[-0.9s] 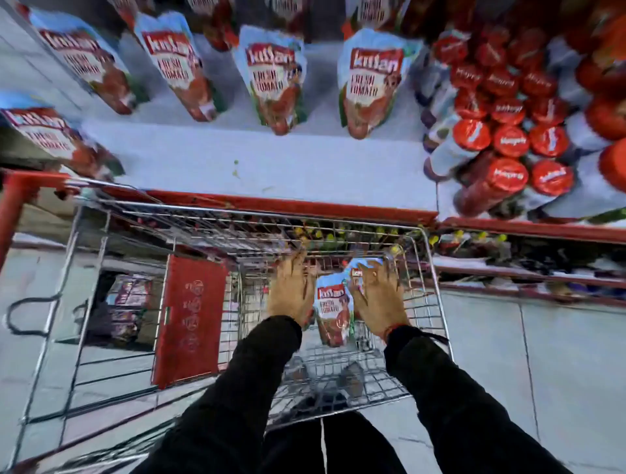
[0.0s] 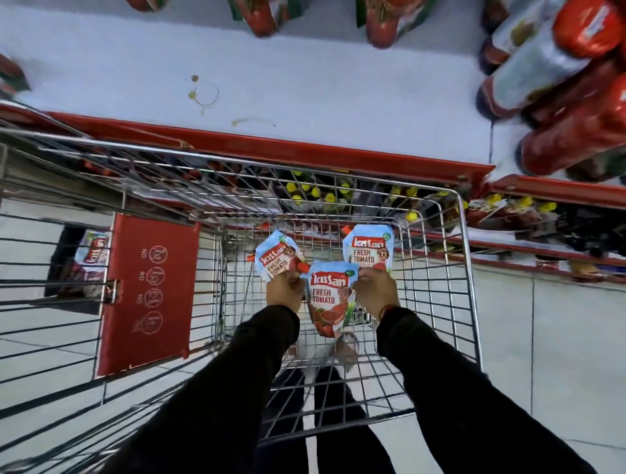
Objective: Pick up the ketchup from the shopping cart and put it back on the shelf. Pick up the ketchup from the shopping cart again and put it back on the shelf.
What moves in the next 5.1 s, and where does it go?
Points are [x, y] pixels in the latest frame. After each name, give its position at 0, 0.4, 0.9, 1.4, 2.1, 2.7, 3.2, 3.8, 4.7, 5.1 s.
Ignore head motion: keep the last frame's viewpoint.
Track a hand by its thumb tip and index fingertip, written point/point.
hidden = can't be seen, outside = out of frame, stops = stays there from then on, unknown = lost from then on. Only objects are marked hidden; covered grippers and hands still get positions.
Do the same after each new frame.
Kissan ketchup pouch: [330, 297] [315, 298] [190, 188] [79, 42] [103, 70] stops
Kissan ketchup pouch: [279, 259] [279, 259] [279, 259] [279, 259] [279, 259] [279, 259] [284, 266] [267, 252] [236, 56] [228, 60]
left hand: [301, 280]/[301, 283] [276, 287]/[280, 282] [80, 168]/[91, 155] outside [91, 146]/[85, 125] [260, 280]/[260, 281] [265, 276]/[265, 277] [229, 252]/[233, 252] [154, 26]/[156, 24] [159, 55]/[150, 35]
right hand: [356, 285]/[354, 280] [348, 295]/[346, 301] [216, 176]/[218, 160] outside [179, 154]/[180, 145] [298, 266]/[304, 261] [310, 266]/[308, 264] [303, 256]/[303, 247] [286, 76]/[289, 71] [283, 79]/[293, 64]

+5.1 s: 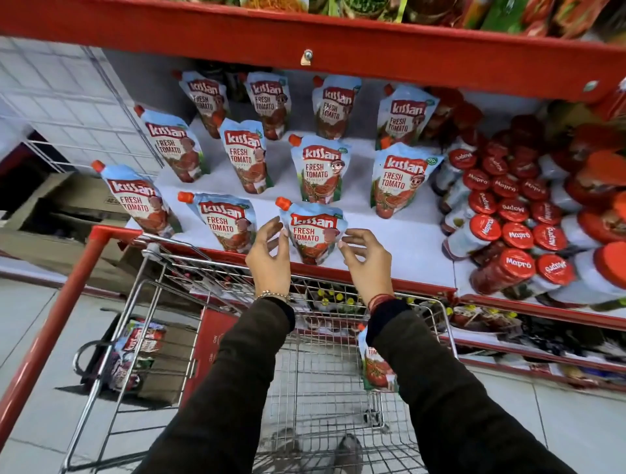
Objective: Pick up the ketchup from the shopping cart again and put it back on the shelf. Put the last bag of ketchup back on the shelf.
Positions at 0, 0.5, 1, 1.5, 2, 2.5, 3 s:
Kissan ketchup pouch: [377, 364] [377, 364] [379, 353] [374, 348] [391, 323] [414, 237] [404, 248]
left hand: [283, 232]/[278, 221] [346, 330]/[344, 324] [363, 358]/[364, 365] [351, 349]/[352, 353] [360, 322]/[362, 322] [377, 232]/[376, 232] [371, 244]/[370, 240]
right hand: [342, 244]/[345, 236] [387, 337]/[386, 333] [391, 361]/[397, 361] [400, 357]/[394, 350] [420, 338]/[418, 328] [441, 247]/[442, 244] [428, 261]/[429, 255]

